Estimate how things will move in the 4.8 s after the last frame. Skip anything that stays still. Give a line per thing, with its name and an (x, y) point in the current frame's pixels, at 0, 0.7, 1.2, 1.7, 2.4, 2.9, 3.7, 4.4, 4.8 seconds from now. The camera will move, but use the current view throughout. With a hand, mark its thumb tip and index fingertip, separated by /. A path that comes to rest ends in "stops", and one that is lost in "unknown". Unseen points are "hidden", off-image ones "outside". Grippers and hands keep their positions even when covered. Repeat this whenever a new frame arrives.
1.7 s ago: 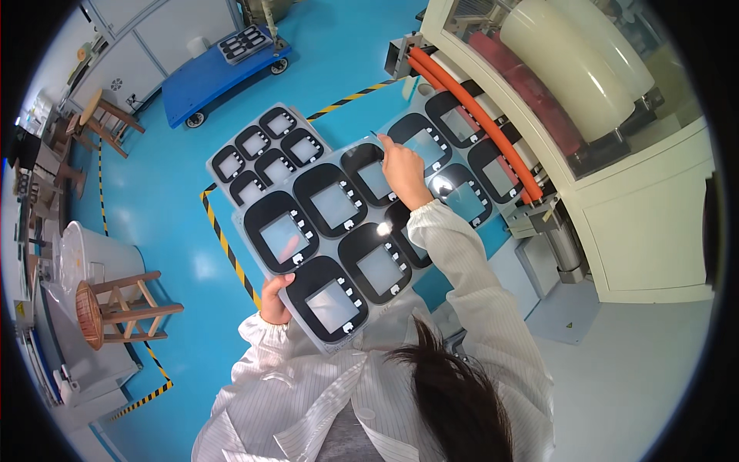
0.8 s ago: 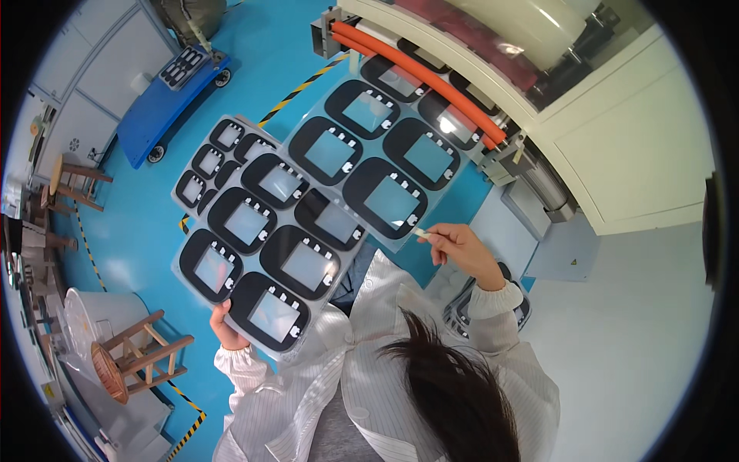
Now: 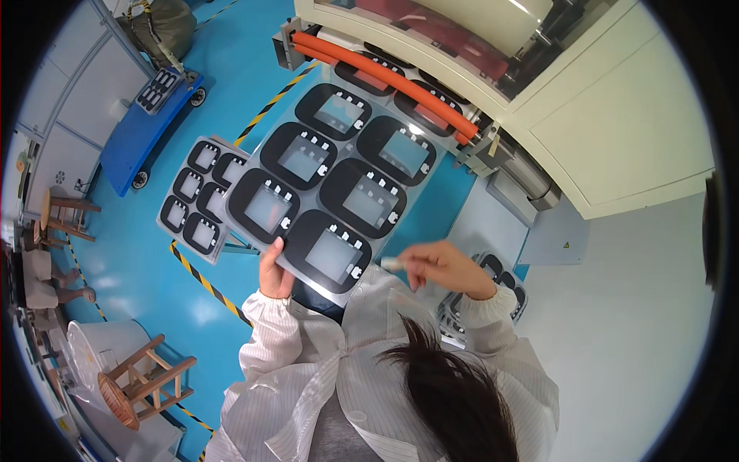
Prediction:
small knife with white handle: (389, 263) (320, 110) (299, 131) (417, 261) (427, 201) (398, 197) (332, 118) (343, 160) (418, 242)
clear sheet with six black panels: (331, 179) (301, 220) (287, 243) (268, 264) (215, 182) (205, 185) stops
clear sheet with six black panels: (398, 92) (398, 92) (398, 92) (398, 92) (398, 92) (398, 92) (303, 220) (278, 245) (275, 220)
left hand: (273, 239)/(286, 227) (266, 281)/(268, 258) (249, 307)/(249, 272) (230, 318)/(233, 288) (181, 213)/(184, 208) (237, 214)/(258, 194) (265, 268)/(260, 234) (243, 296)/(237, 263) (234, 279)/(229, 247)
right hand: (405, 267)/(395, 272) (332, 119)/(323, 106) (312, 137)/(303, 131) (432, 255)/(421, 252) (434, 209)/(421, 212) (413, 201)/(402, 211) (344, 124)/(337, 112) (357, 164)/(346, 161) (437, 245)/(429, 249)

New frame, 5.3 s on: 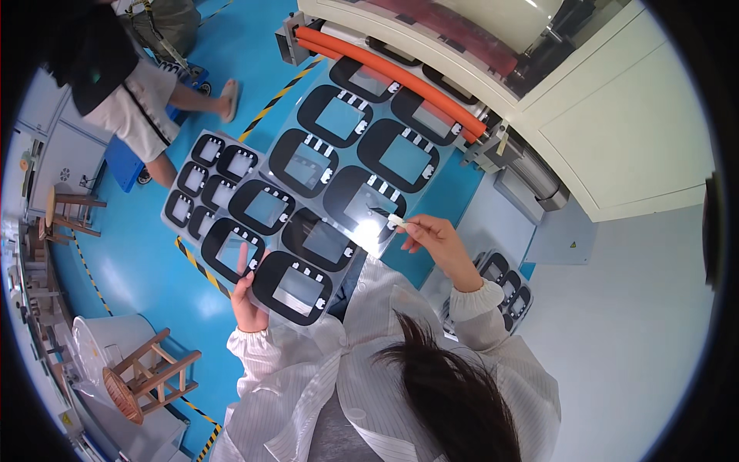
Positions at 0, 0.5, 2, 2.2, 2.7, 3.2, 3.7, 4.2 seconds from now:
small knife with white handle: (393, 219) (375, 247) (338, 152) (419, 221) (425, 218) (409, 209) (393, 234) (388, 138)
clear sheet with six black panels: (364, 139) (355, 162) (236, 273) (245, 264) (290, 235) (289, 263) hidden hidden
clear sheet with six black panels: hidden hidden (358, 131) (358, 131) (358, 131) (358, 131) (336, 178) (285, 219)
left hand: (252, 276)/(247, 245) (269, 219)/(291, 203) (251, 303)/(248, 261) (246, 309)/(245, 267) (270, 271)/(268, 236) (271, 275)/(272, 243) (274, 229)/(296, 215) (272, 258)/(286, 247)
right hand: (409, 228)/(398, 229) (393, 252)/(385, 259) (357, 160)/(341, 150) (439, 227)/(423, 216) (439, 228)/(429, 230) (423, 218)/(410, 222) (411, 241)/(398, 248) (400, 147)/(393, 135)

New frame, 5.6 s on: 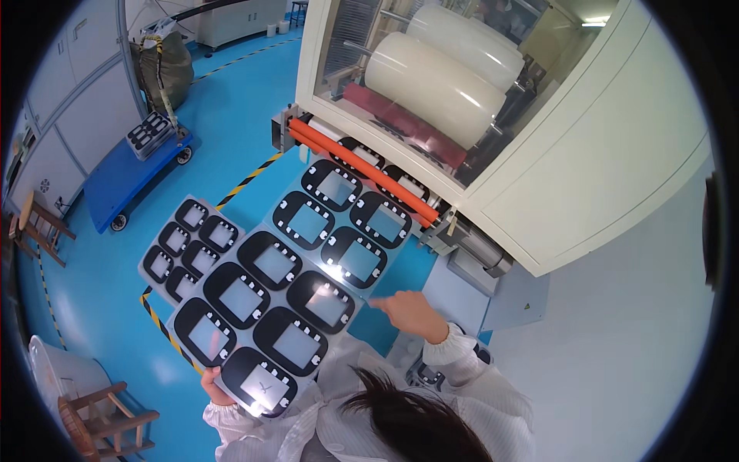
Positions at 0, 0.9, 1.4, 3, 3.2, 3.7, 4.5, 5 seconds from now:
small knife with white handle: (369, 301) (354, 297) (351, 294) (412, 308) (413, 286) (384, 284) (346, 312) (335, 208)
clear sheet with six black panels: (263, 318) (299, 305) hidden hidden hidden hidden hidden hidden
clear sheet with six black panels: (350, 210) (350, 210) (325, 247) (232, 271) (202, 232) (191, 243) (183, 252) (183, 252)
clear sheet with six black panels: hidden hidden (364, 190) (364, 190) (364, 190) (364, 190) (305, 251) (293, 276)
left hand: (215, 368)/(218, 333) (252, 313)/(262, 297) (265, 302)/(276, 290) (202, 313)/(209, 293) (176, 264)/(182, 253) (160, 271)/(163, 266) (254, 297)/(251, 265) (252, 323)/(246, 293)
right hand: (385, 305)/(370, 295) (368, 301)/(360, 307) (365, 304)/(356, 308) (430, 308)/(423, 309) (425, 291)/(418, 293) (392, 289)/(383, 293) (362, 310)/(354, 316) (346, 217)/(337, 204)

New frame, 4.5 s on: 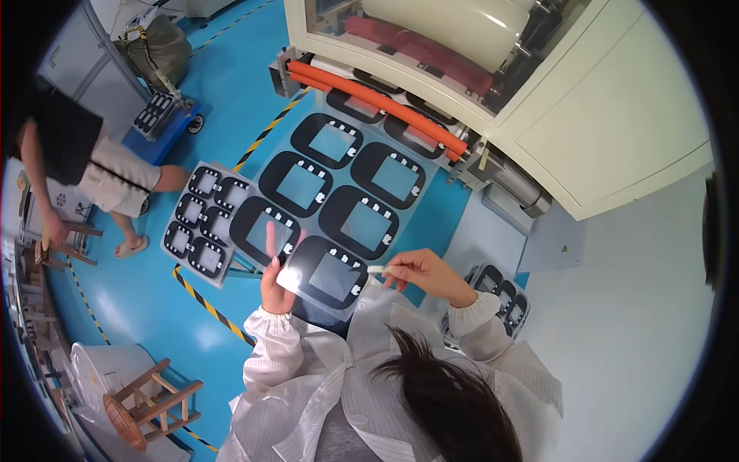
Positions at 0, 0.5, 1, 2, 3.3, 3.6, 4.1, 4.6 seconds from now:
small knife with white handle: (375, 269) (357, 153) (301, 154) (392, 251) (375, 223) (360, 160) (301, 158) (382, 236)
clear sheet with six black panels: (327, 204) (315, 233) (302, 261) (295, 270) hidden hidden hidden hidden
clear sheet with six black panels: (383, 119) (383, 119) (383, 119) (383, 119) (325, 211) (313, 236) (300, 263) (286, 286)
left hand: (275, 260)/(272, 224) (275, 288)/(268, 255) (265, 314)/(256, 279) (266, 309)/(258, 275) (288, 270)/(279, 240) (278, 295)/(270, 262) (270, 321)/(263, 285) (259, 343)/(252, 307)
right hand: (393, 267)/(384, 273) (371, 162)/(359, 149) (316, 164)/(305, 152) (407, 255)/(399, 259) (394, 226)/(388, 224) (373, 170)/(365, 155) (317, 168)/(304, 154) (395, 245)/(384, 236)

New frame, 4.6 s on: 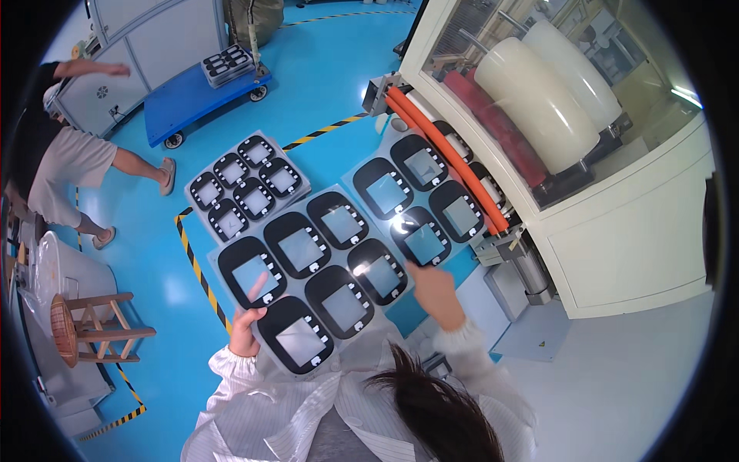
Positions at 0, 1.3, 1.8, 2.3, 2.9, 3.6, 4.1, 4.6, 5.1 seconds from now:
small knife with white handle: (409, 264) (428, 295) (420, 179) (375, 167) (443, 302) (440, 284) (430, 307) (438, 189) (390, 154)
clear sheet with six black panels: (427, 196) (389, 215) (369, 236) (347, 256) (329, 258) (332, 255) hidden hidden hidden
clear sheet with six black panels: hidden hidden (448, 191) (448, 191) (448, 191) (448, 191) (422, 207) (387, 224) (358, 241)
left hand: (261, 316)/(265, 281) (335, 247)/(342, 243) (315, 275)/(317, 254) (289, 296)/(293, 261) (266, 296)/(277, 274) (303, 266)/(313, 254) (339, 241)/(350, 235) (328, 264)/(330, 245) (303, 283)/(306, 257)
right hand: (417, 277)/(410, 266) (440, 304)/(431, 306) (426, 189)/(422, 173) (384, 184)/(377, 167) (458, 305)/(449, 298) (453, 292)/(440, 295) (445, 312)/(433, 316) (443, 199)/(442, 192) (396, 167)/(392, 155)

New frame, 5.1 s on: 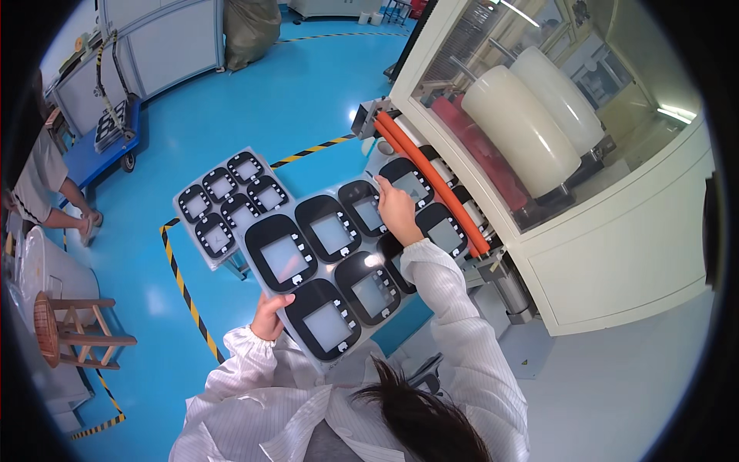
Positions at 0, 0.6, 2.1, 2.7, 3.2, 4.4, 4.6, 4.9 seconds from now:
small knife with white handle: (375, 177) (411, 276) (406, 286) (421, 249) (387, 187) (422, 304) (423, 298) (405, 313)
clear sheet with six black panels: (345, 258) (316, 282) (217, 194) (240, 195) stops
clear sheet with six black panels: (430, 202) (430, 202) (430, 202) (367, 240) (353, 257) (313, 269) (326, 269) (320, 274)
clear sheet with six black panels: hidden hidden hidden (441, 197) (441, 197) (441, 197) (441, 197) (397, 225)
left hand: (289, 299)/(292, 274) (253, 313)/(264, 297) (177, 221)/(175, 215) (308, 269)/(317, 247) (300, 289)/(305, 261) (262, 293)/(265, 267) (297, 278)/(299, 255) (320, 256)/(332, 256)
right hand: (381, 189)/(377, 178) (423, 293)/(412, 281) (420, 292)/(406, 298) (430, 260)/(425, 261) (394, 196)/(390, 185) (432, 311)/(426, 311) (434, 303)/(422, 306) (420, 321)/(405, 323)

